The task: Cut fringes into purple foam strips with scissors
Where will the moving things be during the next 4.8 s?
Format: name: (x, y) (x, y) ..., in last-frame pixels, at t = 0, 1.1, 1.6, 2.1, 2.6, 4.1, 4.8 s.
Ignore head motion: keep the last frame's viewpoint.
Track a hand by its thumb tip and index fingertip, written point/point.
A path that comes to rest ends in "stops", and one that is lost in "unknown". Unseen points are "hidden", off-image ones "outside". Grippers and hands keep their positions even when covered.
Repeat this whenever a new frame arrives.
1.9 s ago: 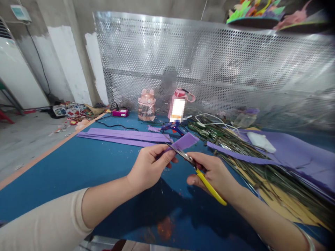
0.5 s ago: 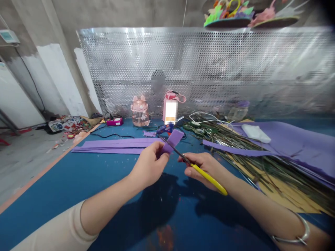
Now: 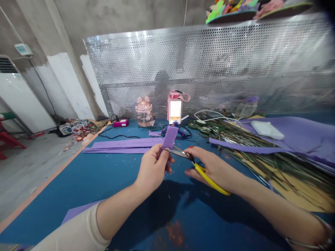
yellow-handled scissors: (197, 167) (192, 164) (192, 163) (193, 162) (191, 159) stops
left hand: (170, 149)/(171, 152) (167, 150)/(171, 153) (168, 151)/(169, 160) (168, 150)/(169, 160) (167, 148)/(168, 155) (168, 148)/(170, 155) (166, 148)/(169, 151)
right hand: (187, 171)/(182, 157) (184, 183)/(179, 157) (183, 179)/(180, 159) (181, 174)/(186, 161) (180, 169)/(184, 156) (179, 166)/(188, 159) (179, 178)/(179, 152)

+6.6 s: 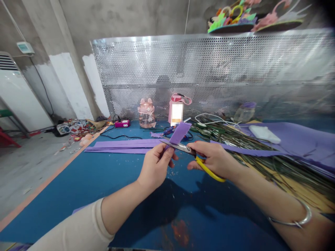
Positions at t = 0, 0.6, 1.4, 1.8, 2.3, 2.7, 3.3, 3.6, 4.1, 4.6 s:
purple foam strip: (178, 136) (174, 135) (176, 135) (178, 135) (178, 135) (179, 132) (174, 130) (179, 131) stops
right hand: (186, 168)/(188, 155) (182, 178)/(182, 152) (186, 180)/(184, 155) (187, 176)/(187, 159) (185, 170)/(190, 160) (186, 167)/(191, 155) (182, 172)/(183, 150) (181, 174)/(182, 151) (182, 173)/(183, 152) (187, 175)/(190, 158)

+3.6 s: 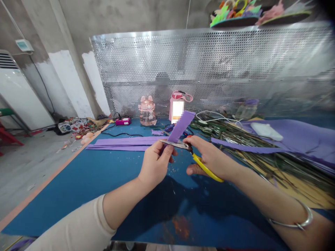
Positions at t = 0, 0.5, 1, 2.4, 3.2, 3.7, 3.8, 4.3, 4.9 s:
right hand: (182, 170)/(183, 148) (183, 170)/(183, 149) (188, 172)/(190, 155) (183, 168)/(184, 153) (183, 162)/(186, 153) (183, 169)/(184, 149) (183, 170)/(183, 148) (183, 168)/(183, 153) (183, 163)/(189, 157)

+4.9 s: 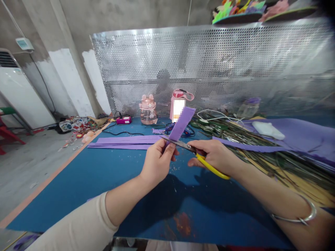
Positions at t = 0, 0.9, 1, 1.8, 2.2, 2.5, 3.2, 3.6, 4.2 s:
yellow-handled scissors: (198, 156) (203, 152) (202, 152) (211, 137) (194, 142) (189, 150) stops
purple foam strip: (180, 126) (179, 125) (179, 125) (158, 116) (153, 115) (164, 117) (175, 122) stops
left hand: (175, 143)/(175, 150) (181, 144)/(180, 147) (179, 143)/(178, 150) (161, 130)/(163, 135) (156, 129)/(158, 135) (162, 133)/(163, 139) (168, 137)/(169, 146) stops
right hand: (184, 161)/(190, 155) (193, 156)/(190, 155) (192, 158)/(188, 155) (197, 133)/(197, 123) (182, 148)/(184, 136) (181, 163)/(177, 146) (180, 164)/(179, 145) (179, 161)/(180, 148) (178, 158)/(181, 148)

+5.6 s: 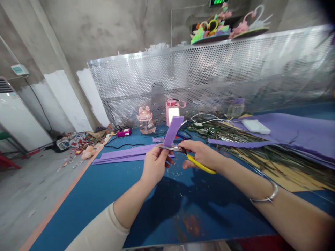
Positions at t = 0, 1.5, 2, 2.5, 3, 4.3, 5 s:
purple foam strip: (172, 133) (171, 130) (172, 133) (173, 132) (172, 129) (171, 127) (167, 126)

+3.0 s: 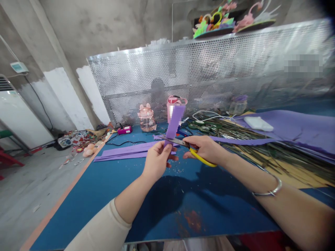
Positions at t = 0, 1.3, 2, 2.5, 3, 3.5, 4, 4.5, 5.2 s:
yellow-handled scissors: (192, 151) (191, 152) (189, 149) (189, 152) (190, 152) (189, 151) (196, 141) (194, 146) (201, 159)
purple foam strip: (174, 125) (173, 124) (168, 123) (170, 124) (171, 124) (169, 125) (172, 118) (159, 128) (168, 133)
left hand: (172, 143)/(172, 146) (171, 142)/(172, 147) (168, 142)/(169, 146) (171, 143)/(172, 146) (170, 143)/(171, 148) (171, 144)/(171, 148) (167, 124)/(169, 125) (166, 141)/(166, 145) (173, 145)/(172, 151)
right hand: (181, 158)/(185, 149) (181, 160)/(183, 151) (181, 161)/(182, 145) (180, 162)/(180, 148) (181, 161)/(187, 152) (182, 162)/(182, 147) (188, 147)/(188, 137) (193, 154)/(181, 147) (199, 173)/(192, 161)

